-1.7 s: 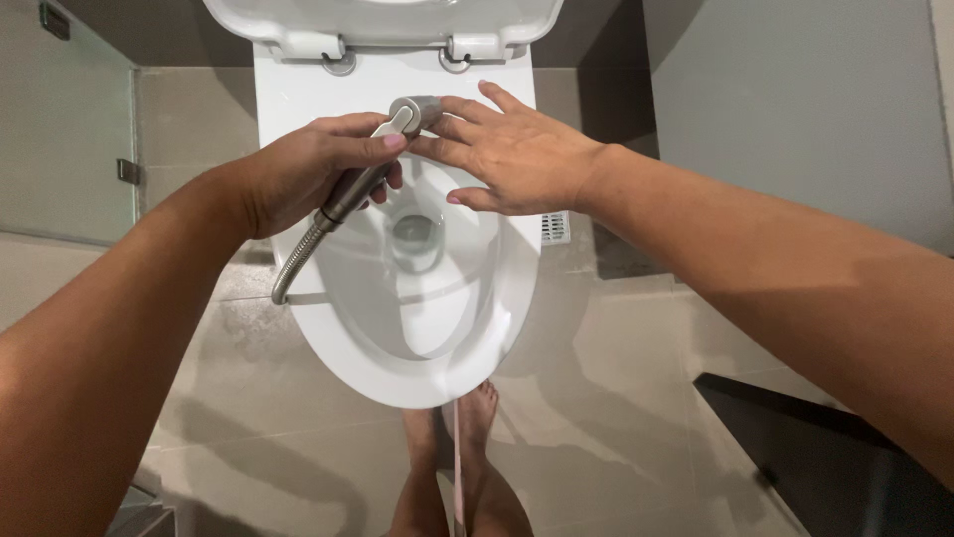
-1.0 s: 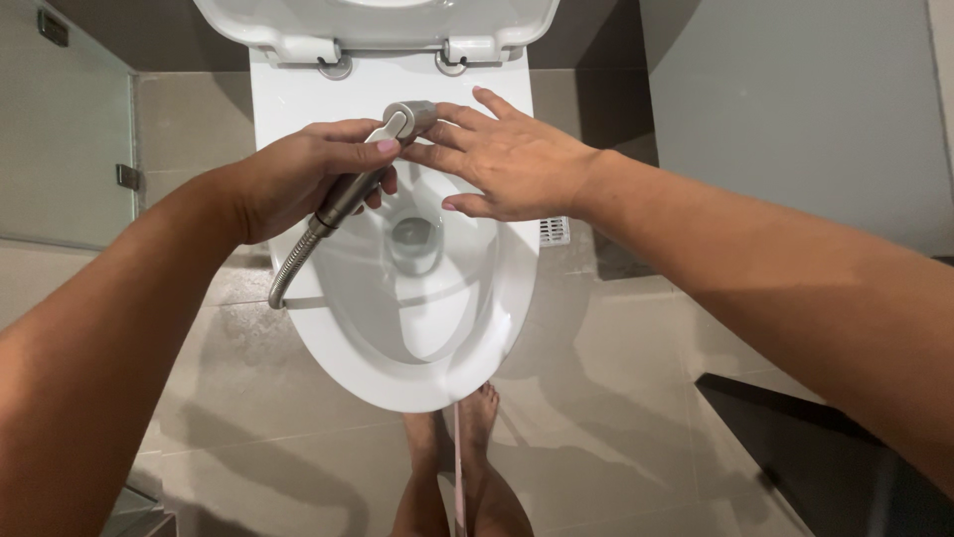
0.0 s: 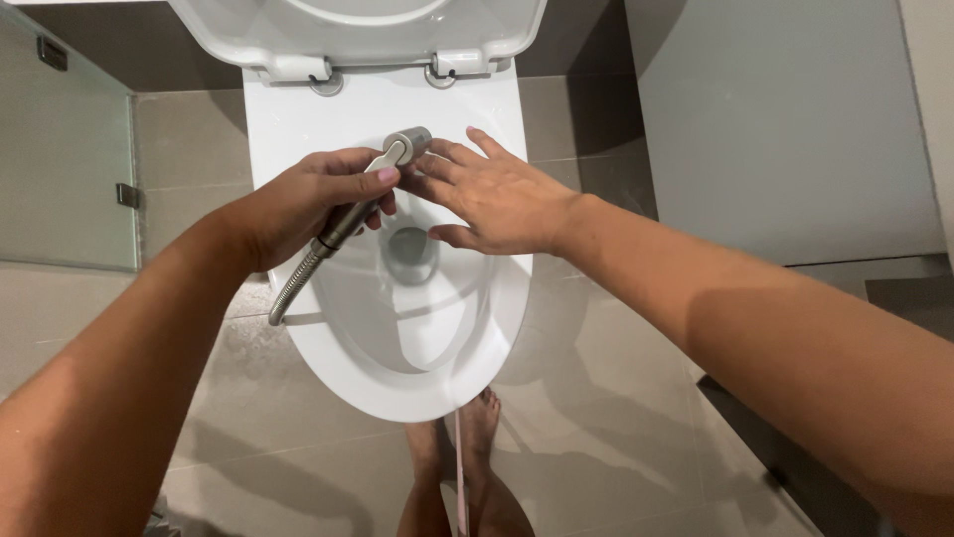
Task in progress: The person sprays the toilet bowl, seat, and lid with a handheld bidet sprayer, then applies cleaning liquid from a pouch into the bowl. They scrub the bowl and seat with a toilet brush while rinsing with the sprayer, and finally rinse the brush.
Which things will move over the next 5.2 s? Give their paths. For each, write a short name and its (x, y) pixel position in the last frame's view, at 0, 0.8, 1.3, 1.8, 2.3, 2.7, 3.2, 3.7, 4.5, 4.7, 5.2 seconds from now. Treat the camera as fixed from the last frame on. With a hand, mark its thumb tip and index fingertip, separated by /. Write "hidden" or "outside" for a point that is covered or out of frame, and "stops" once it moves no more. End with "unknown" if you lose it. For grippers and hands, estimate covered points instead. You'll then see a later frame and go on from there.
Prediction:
metal handheld bidet sprayer: (368, 191) (369, 182) (361, 173) (293, 198) (308, 295) (339, 332) (394, 343) (443, 269) (325, 97) (285, 54) outside
left hand: (396, 169)/(411, 185) (400, 169)/(408, 166) (389, 158)/(399, 163) (312, 181)/(319, 198) (338, 293)/(335, 287) (373, 343)/(367, 330) (427, 361)/(417, 342) (489, 284)/(483, 272) (381, 61)/(386, 82) (351, 17)/(355, 57) outside
right hand: (437, 239)/(404, 178) (437, 258)/(405, 204) (444, 258)/(416, 205) (457, 257)/(433, 206) (482, 265)/(460, 216) (511, 272)/(483, 252) (529, 284)/(504, 273) (570, 227)/(559, 209) (504, 67)/(497, 50) (506, 16)/(498, 3) outside

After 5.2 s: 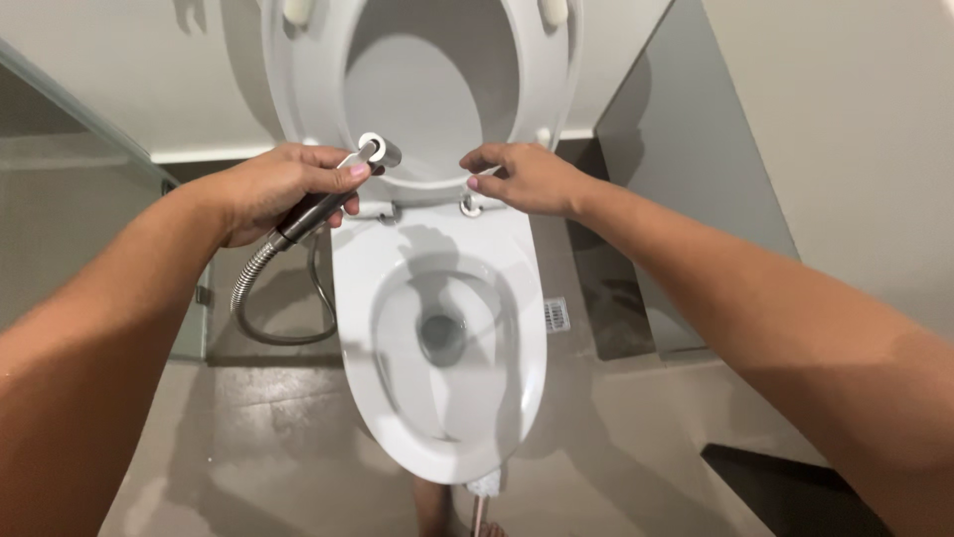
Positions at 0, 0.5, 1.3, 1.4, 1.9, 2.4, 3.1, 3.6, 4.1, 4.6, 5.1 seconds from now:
metal handheld bidet sprayer: (332, 192) (306, 85) outside outside outside outside (390, 305) (404, 438) (404, 484) (378, 450) (365, 347)
white toilet seat: (425, 82) (425, 82) (425, 82) (425, 82) (441, 57) (434, 102) (461, 290) (444, 447) hidden hidden hidden
white toilet lid: (429, 78) (429, 78) (429, 78) (429, 78) (442, 45) (436, 85) (477, 267) (456, 352) (464, 410) stops
left hand: (368, 171)/(375, 184) (342, 55)/(353, 81) outside outside outside outside (442, 279)/(431, 299) (445, 428)/(440, 435) (442, 478)/(428, 490) (408, 440)/(413, 434) (402, 332)/(399, 327)
right hand: (469, 181)/(465, 161) (470, 110)/(464, 73) (473, 25)/outside (475, 19)/outside outside outside (524, 337)/(482, 286) (519, 503)/(461, 447) (492, 535)/(465, 503) (488, 369)/(478, 359) (458, 331)/(453, 320)

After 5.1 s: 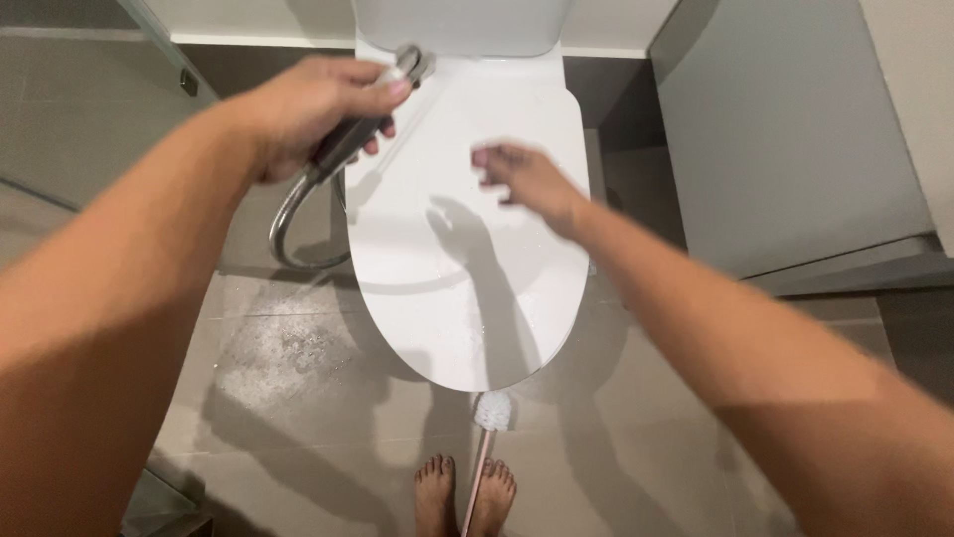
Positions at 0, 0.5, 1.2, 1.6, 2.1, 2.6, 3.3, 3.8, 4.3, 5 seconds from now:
metal handheld bidet sprayer: (367, 118) (406, 69) (360, 34) outside outside outside outside (478, 7) (467, 184) (459, 280)
left hand: (410, 94)/(409, 109) (457, 37)/(450, 72) outside/(400, 35) outside outside outside outside outside/(534, 9) (522, 178)/(506, 197) (499, 291)/(496, 277)
right hand: (479, 159)/(474, 159) (547, 4)/outside outside outside outside outside outside outside (541, 138)/(523, 128) (520, 251)/(500, 233)

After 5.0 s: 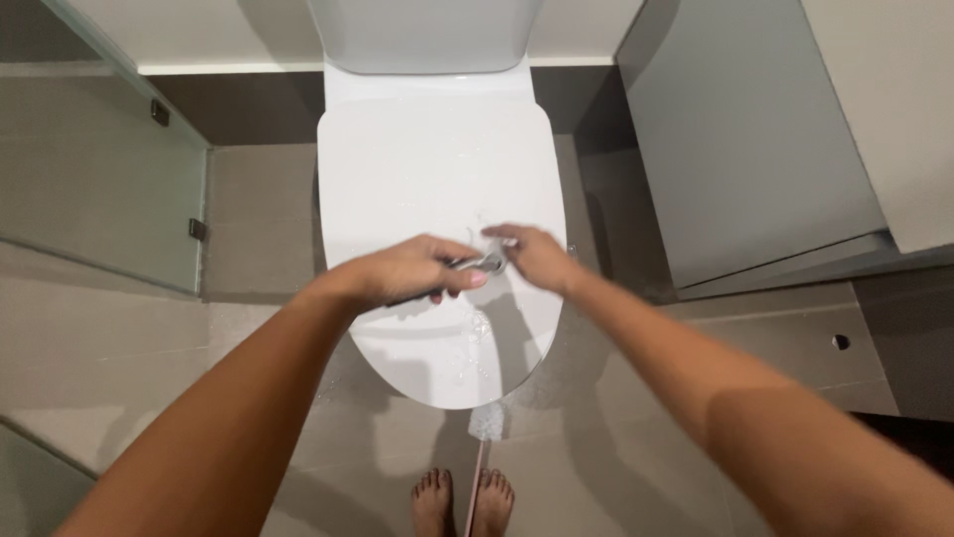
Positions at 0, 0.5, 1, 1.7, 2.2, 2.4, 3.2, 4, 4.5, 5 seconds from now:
metal handheld bidet sprayer: (446, 276) (476, 344) (502, 366) (514, 391) (499, 385) (501, 352) (476, 28) outside outside outside
white toilet lid: (443, 242) (443, 242) (443, 242) (456, 243) (467, 245) (473, 220) outside outside outside outside
left hand: (482, 284)/(479, 273) (508, 357)/(498, 360) (532, 381)/(531, 375) (544, 408)/(538, 404) (527, 406)/(519, 406) (536, 373)/(530, 372) (539, 27)/(530, 47) outside outside outside
right hand: (501, 248)/(483, 233) (516, 309)/(498, 297) (538, 334)/(520, 328) (553, 344)/(553, 347) (562, 324)/(565, 340) (580, 273)/(583, 291) outside outside outside outside

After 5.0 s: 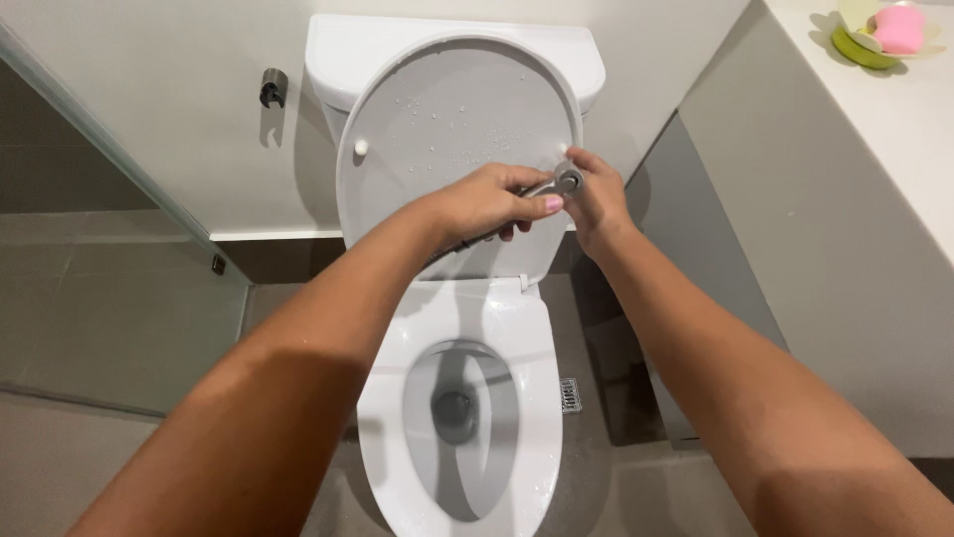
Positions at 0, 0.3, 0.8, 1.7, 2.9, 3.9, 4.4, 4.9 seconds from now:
metal handheld bidet sprayer: (516, 206) (459, 261) (490, 355) (442, 531) outside (453, 435) (447, 334) (444, 267)
white toilet seat: (461, 418) (461, 418) (461, 418) (461, 418) (461, 424) (469, 321) (463, 227) (460, 158)
left hand: (557, 205)/(557, 203) (495, 257)/(495, 263) (529, 361)/(523, 361) outside outside (494, 456)/(504, 432) (481, 339)/(480, 326) (474, 256)/(477, 264)
right hand: (566, 174)/(568, 154) (553, 231)/(547, 215) (541, 304)/(529, 292) (470, 454)/(463, 447) (563, 487)/(562, 485) (598, 298)/(591, 312) (606, 217)/(589, 224) (574, 123)/(572, 139)

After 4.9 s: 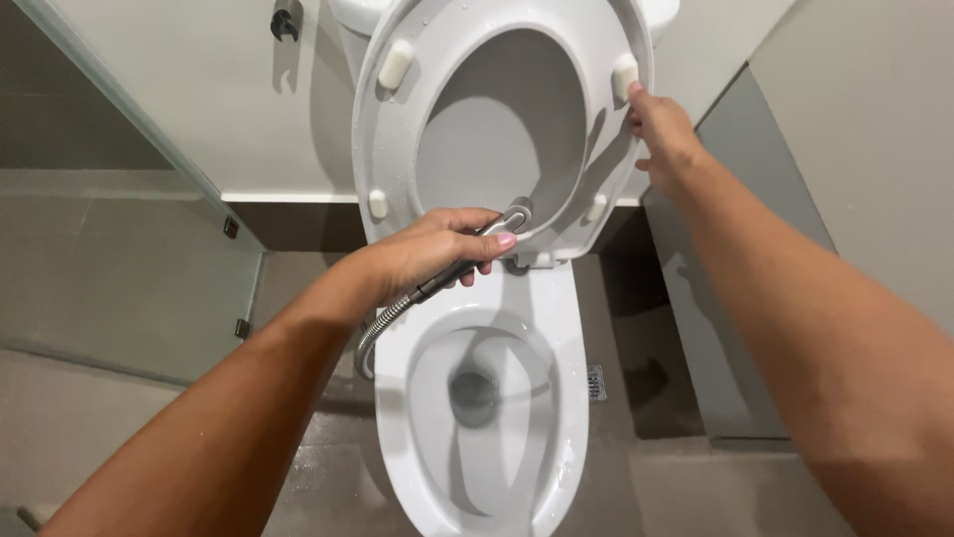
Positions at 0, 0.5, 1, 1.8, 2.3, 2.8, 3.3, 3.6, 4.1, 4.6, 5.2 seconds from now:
metal handheld bidet sprayer: (475, 251) (494, 232) (468, 273) (434, 517) outside outside outside outside outside outside (436, 531)
left hand: (515, 241)/(514, 250) (541, 228)/(546, 221) (515, 270)/(510, 279) outside/(460, 519) outside outside outside outside outside outside outside/(469, 533)
right hand: (639, 88)/(632, 108) (576, 186)/(563, 181) (561, 235)/(550, 217) (470, 450)/(457, 444) (522, 508)/(517, 499) outside outside outside outside outside (497, 476)/(497, 444)

